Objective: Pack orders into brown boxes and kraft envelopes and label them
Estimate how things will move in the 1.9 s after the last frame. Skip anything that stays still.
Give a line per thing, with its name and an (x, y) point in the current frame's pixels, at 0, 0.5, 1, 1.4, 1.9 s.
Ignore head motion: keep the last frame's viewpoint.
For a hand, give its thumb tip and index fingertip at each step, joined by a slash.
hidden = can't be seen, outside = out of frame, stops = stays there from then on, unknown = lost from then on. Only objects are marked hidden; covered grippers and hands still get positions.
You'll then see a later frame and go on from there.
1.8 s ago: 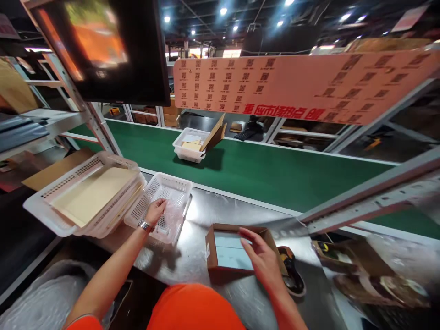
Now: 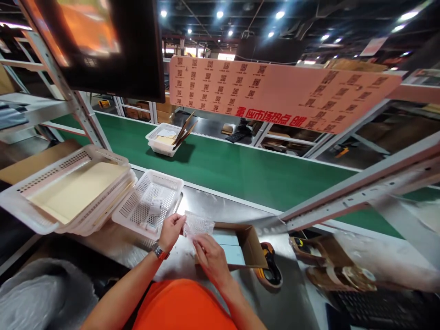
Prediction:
clear bubble wrap pouch: (197, 229) (234, 229) (241, 225) (209, 241) (214, 239)
small clear-wrapped item: hidden hidden hidden (198, 253) (211, 241)
right hand: (193, 243)/(190, 243) (240, 225)/(239, 228) (241, 222)/(236, 226) (217, 236)/(211, 240) (224, 242)/(216, 243)

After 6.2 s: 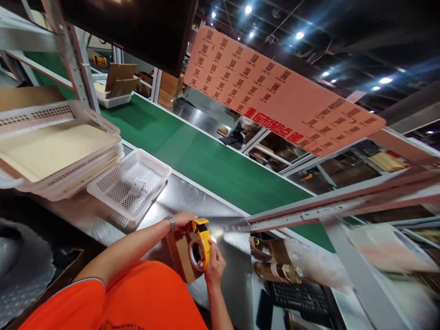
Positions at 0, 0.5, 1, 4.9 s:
brown cardboard box: (184, 252) (182, 243) (183, 241) (202, 241)
yellow tape dispenser: (199, 245) (197, 253) (198, 251) (234, 269)
white shipping label: (137, 187) (137, 187) (137, 187) (179, 242)
left hand: (197, 216)/(193, 228) (176, 200)/(173, 204) (176, 217)/(170, 216) (170, 241)/(180, 245)
right hand: (212, 245)/(206, 239) (195, 253)/(199, 245) (196, 252)/(199, 245) (187, 238)/(186, 237)

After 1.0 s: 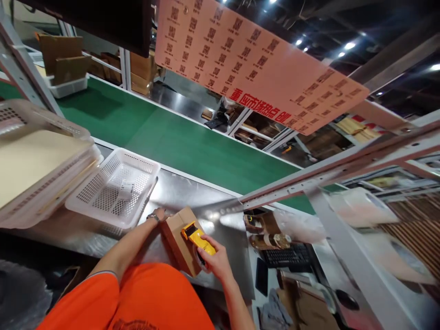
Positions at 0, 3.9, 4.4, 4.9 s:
brown cardboard box: (183, 238) (201, 233) stops
yellow tape dispenser: (199, 246) (233, 250) stops
white shipping label: (126, 191) (179, 240) (205, 285) (215, 328)
left hand: (172, 214)/(166, 214) (170, 243)/(181, 244) (219, 286)/(207, 277) outside/(221, 324)
right hand: (197, 249)/(199, 239) (186, 238)/(186, 235) (226, 303)/(215, 295) outside

